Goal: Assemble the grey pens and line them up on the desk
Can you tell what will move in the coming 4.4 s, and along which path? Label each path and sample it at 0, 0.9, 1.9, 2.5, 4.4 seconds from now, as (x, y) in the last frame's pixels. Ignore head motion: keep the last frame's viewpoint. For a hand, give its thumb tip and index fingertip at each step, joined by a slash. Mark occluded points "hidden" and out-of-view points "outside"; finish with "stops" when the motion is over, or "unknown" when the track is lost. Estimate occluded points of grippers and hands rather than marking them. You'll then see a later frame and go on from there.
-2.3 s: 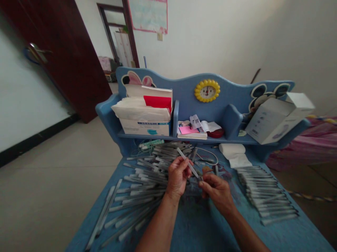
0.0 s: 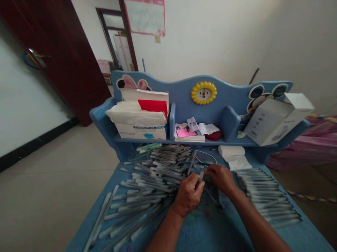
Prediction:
grey pen: (199, 181) (199, 178) (202, 180) (203, 181) (178, 164)
thin pen refill: hidden hidden (222, 155) (214, 166) hidden
left hand: (201, 183)/(202, 188) (201, 182)/(202, 186) (204, 183)/(204, 187) (206, 184)/(206, 188) (181, 168)/(181, 167)
right hand: (210, 172)/(208, 173) (203, 172)/(205, 165) (217, 163)/(219, 166) (215, 172)/(215, 173) unknown

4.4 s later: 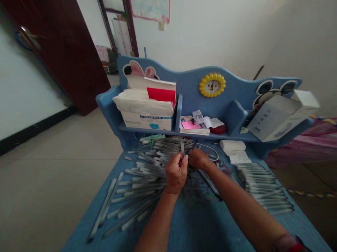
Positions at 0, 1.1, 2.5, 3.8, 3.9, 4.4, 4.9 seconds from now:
grey pen: (183, 154) (207, 167) (214, 174) (217, 183) stops
small black pen tip: hidden (217, 158) (222, 166) hidden hidden hidden hidden
left hand: (186, 157)/(185, 157) (208, 172)/(210, 170) (213, 182)/(208, 188) (214, 190)/(212, 195) (214, 190)/(212, 195) (214, 190)/(212, 194) (214, 186)/(215, 187)

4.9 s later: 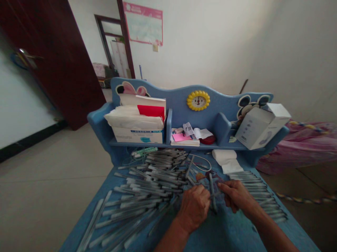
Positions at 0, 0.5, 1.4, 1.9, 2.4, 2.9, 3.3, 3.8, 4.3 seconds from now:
grey pen: (212, 195) (217, 198) (217, 206) (243, 175) hidden hidden hidden hidden hidden
left hand: (207, 201)/(208, 202) (208, 205)/(206, 203) (215, 211)/(214, 211) (190, 177)/(191, 175) (172, 170)/(172, 167) (171, 171)/(173, 167) (171, 171)/(172, 167) (172, 171)/(174, 168) (175, 172)/(176, 168)
right hand: (217, 183)/(226, 199) (231, 184)/(238, 200) (224, 204)/(223, 209) (249, 175)/(247, 177) (223, 182)/(219, 182) (193, 174)/(192, 176) (188, 161)/(187, 163) (186, 159)/(185, 159) (197, 166)/(198, 165)

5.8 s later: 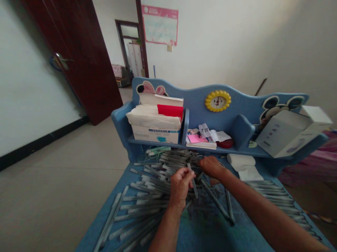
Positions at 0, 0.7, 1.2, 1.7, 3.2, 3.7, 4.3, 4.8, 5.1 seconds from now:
grey pen: (193, 181) (207, 172) (207, 173) (208, 173) (193, 178) (189, 177) (190, 177) (194, 180) (197, 181)
thin pen refill: hidden (227, 154) (227, 155) (217, 164) hidden hidden hidden hidden hidden
left hand: (194, 172)/(194, 175) (210, 182)/(211, 181) (211, 184)/(213, 185) (212, 184)/(212, 183) (195, 172)/(191, 164) (190, 169)/(185, 162) (191, 170)/(187, 163) (196, 173)/(194, 165) (199, 174)/(196, 166)
right hand: (204, 167)/(202, 169) (221, 161)/(220, 164) (221, 160)/(221, 165) (213, 174)/(212, 176) (212, 168)/(213, 168) (202, 175)/(202, 176) (206, 171)/(205, 172) (207, 176)/(206, 176) (208, 177)/(209, 179)

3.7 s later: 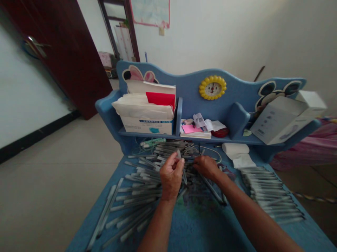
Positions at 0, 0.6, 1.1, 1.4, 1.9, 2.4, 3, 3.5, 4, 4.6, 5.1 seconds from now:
grey pen: (182, 167) (184, 168) (188, 170) (190, 171) (203, 172) (207, 174) (209, 177) (212, 178) (215, 183) (218, 185) (220, 185)
small black pen tip: hidden hidden hidden (204, 166) (218, 167) (215, 169) hidden hidden hidden hidden hidden
left hand: (183, 160)/(179, 153) (184, 161)/(180, 154) (189, 163)/(187, 156) (192, 164)/(189, 157) (207, 176)/(209, 170) (209, 179)/(212, 178) (211, 182)/(212, 184) (213, 185)/(214, 189) (215, 190)/(216, 194) (217, 194)/(219, 199) (215, 193)/(217, 200)
right hand: (196, 165)/(196, 166) (201, 161)/(200, 162) (201, 166)/(200, 166) (202, 167)/(203, 168) (220, 169)/(219, 166) (217, 170)/(215, 169) (219, 175)/(215, 176) (221, 180)/(218, 183) (223, 184)/(223, 188) (225, 188)/(224, 191) (225, 185)/(232, 195)

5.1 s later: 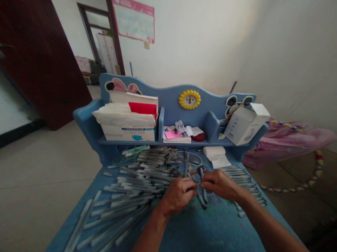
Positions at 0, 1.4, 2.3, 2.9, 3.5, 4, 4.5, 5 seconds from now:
grey pen: (199, 185) (198, 184) (199, 186) (200, 186) (202, 187) (206, 190) (204, 195) (199, 191)
left hand: (194, 193)/(195, 199) (195, 194)/(195, 198) (196, 195)/(195, 199) (195, 190)/(196, 193) (196, 192)/(196, 193) (197, 196)/(197, 199) (199, 199)/(199, 200) (197, 184)/(196, 184)
right hand: (202, 184)/(209, 193) (202, 181)/(207, 191) (204, 185)/(207, 193) (203, 182)/(208, 192) (206, 180)/(210, 191) (218, 184)/(216, 181) (213, 198)/(211, 200) (204, 200)/(203, 208)

